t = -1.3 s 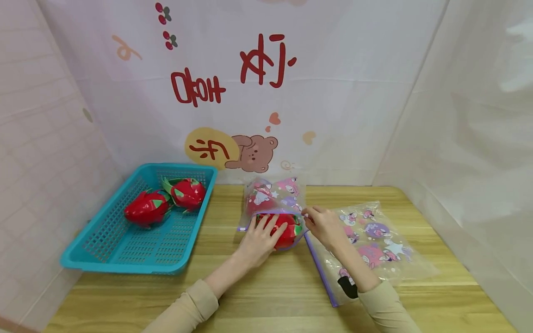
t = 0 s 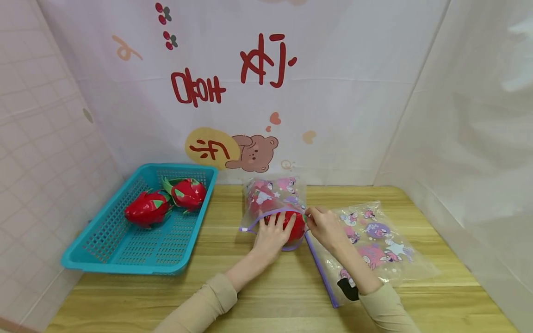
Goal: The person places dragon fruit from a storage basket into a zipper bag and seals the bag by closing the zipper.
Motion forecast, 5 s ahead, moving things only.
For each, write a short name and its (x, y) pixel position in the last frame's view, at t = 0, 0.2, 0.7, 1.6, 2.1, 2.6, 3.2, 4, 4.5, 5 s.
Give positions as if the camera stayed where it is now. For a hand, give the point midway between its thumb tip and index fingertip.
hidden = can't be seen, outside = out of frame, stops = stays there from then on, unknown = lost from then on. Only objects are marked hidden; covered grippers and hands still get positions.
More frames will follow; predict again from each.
red toy dragon fruit: (285, 226) (287, 224) (290, 221) (291, 215) stops
left hand: (289, 230) (291, 227) (295, 227) (295, 223) (298, 223) (297, 223) (297, 221) (293, 233) (261, 225) (288, 228)

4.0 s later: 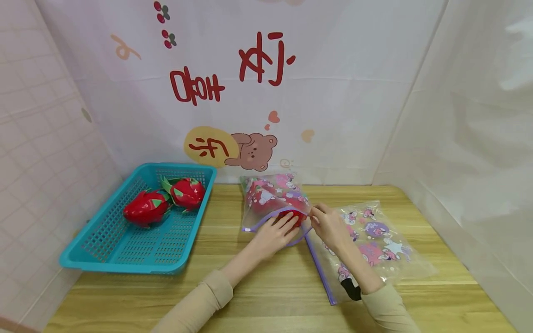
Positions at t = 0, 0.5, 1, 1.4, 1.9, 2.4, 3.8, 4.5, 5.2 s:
left hand: (292, 232) (260, 224) (287, 227) (299, 218) (299, 218) (299, 213) (294, 220) (258, 238) (248, 229)

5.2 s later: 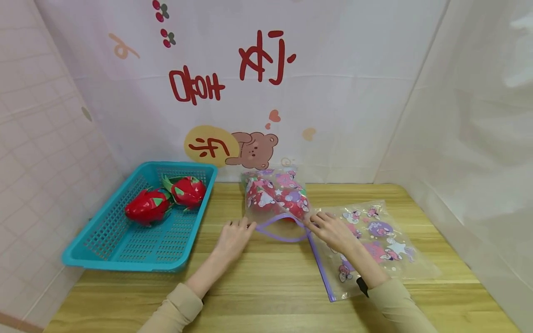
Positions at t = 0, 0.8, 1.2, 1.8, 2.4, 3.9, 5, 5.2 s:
red toy dragon fruit: (291, 203) (295, 206) (296, 211) (296, 207) (296, 214) (293, 211) (294, 215) (295, 215)
red toy dragon fruit: (261, 195) (264, 197) (267, 201) (264, 203) (265, 203) (262, 203) stops
left hand: (248, 228) (239, 220) (245, 226) (245, 230) (247, 231) (241, 229) (234, 229) (235, 230)
right hand: (313, 227) (324, 214) (329, 218) (278, 232) (251, 232) (275, 229) (294, 233) (298, 232)

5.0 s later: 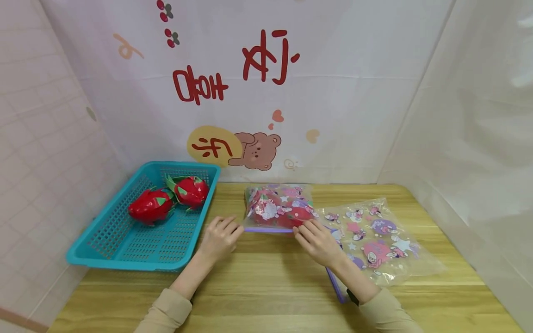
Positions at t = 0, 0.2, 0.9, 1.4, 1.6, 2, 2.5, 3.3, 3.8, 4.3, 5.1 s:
red toy dragon fruit: (297, 215) (298, 215) (299, 217) (301, 217) (302, 217) (302, 218) (301, 223) (296, 221) (290, 220) (289, 218) (287, 212)
left hand: (237, 229) (238, 229) (237, 228) (240, 228) (240, 228) (242, 229) (245, 235) (265, 229) (260, 229) (260, 236) (199, 234)
right hand: (297, 233) (301, 232) (321, 229) (324, 230) (325, 230) (327, 231) (323, 236) (316, 231) (306, 233) (287, 219) (277, 223)

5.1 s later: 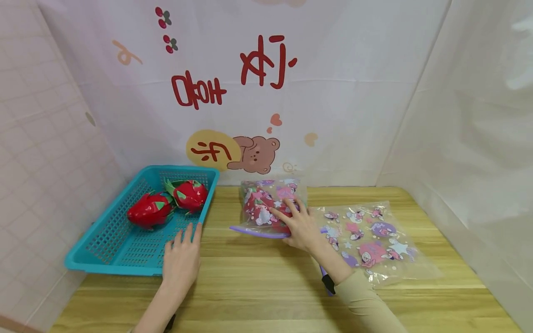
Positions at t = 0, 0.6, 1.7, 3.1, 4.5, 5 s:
red toy dragon fruit: (286, 216) (290, 212) (328, 210) (357, 205) (364, 205) (364, 205)
clear printed zipper bag: (273, 207) (279, 206) (315, 205) (338, 199) (346, 202) (346, 202)
clear printed zipper bag: (371, 242) (371, 242) (371, 242) (371, 242) (425, 223) (384, 187)
red toy dragon fruit: (259, 206) (266, 204) (303, 202) (329, 202) stops
right hand: (276, 226) (282, 224) (320, 222) (362, 210) (436, 222) (426, 183)

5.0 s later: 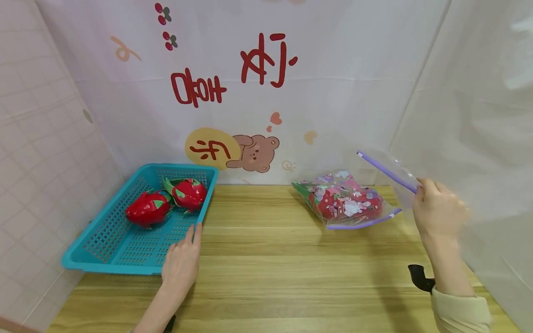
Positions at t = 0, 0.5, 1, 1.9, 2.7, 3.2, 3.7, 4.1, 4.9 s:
clear printed zipper bag: (404, 185) (353, 179) (315, 182) (294, 196) (285, 212) (281, 210) (278, 200) stops
left hand: (195, 237) (195, 237) (195, 237) (201, 234) (202, 237) (202, 238) (243, 235) (255, 225) (258, 219)
right hand: (426, 183) (372, 186) (329, 198) (298, 214) (292, 238) (298, 238) (297, 225) (299, 219) (300, 213)

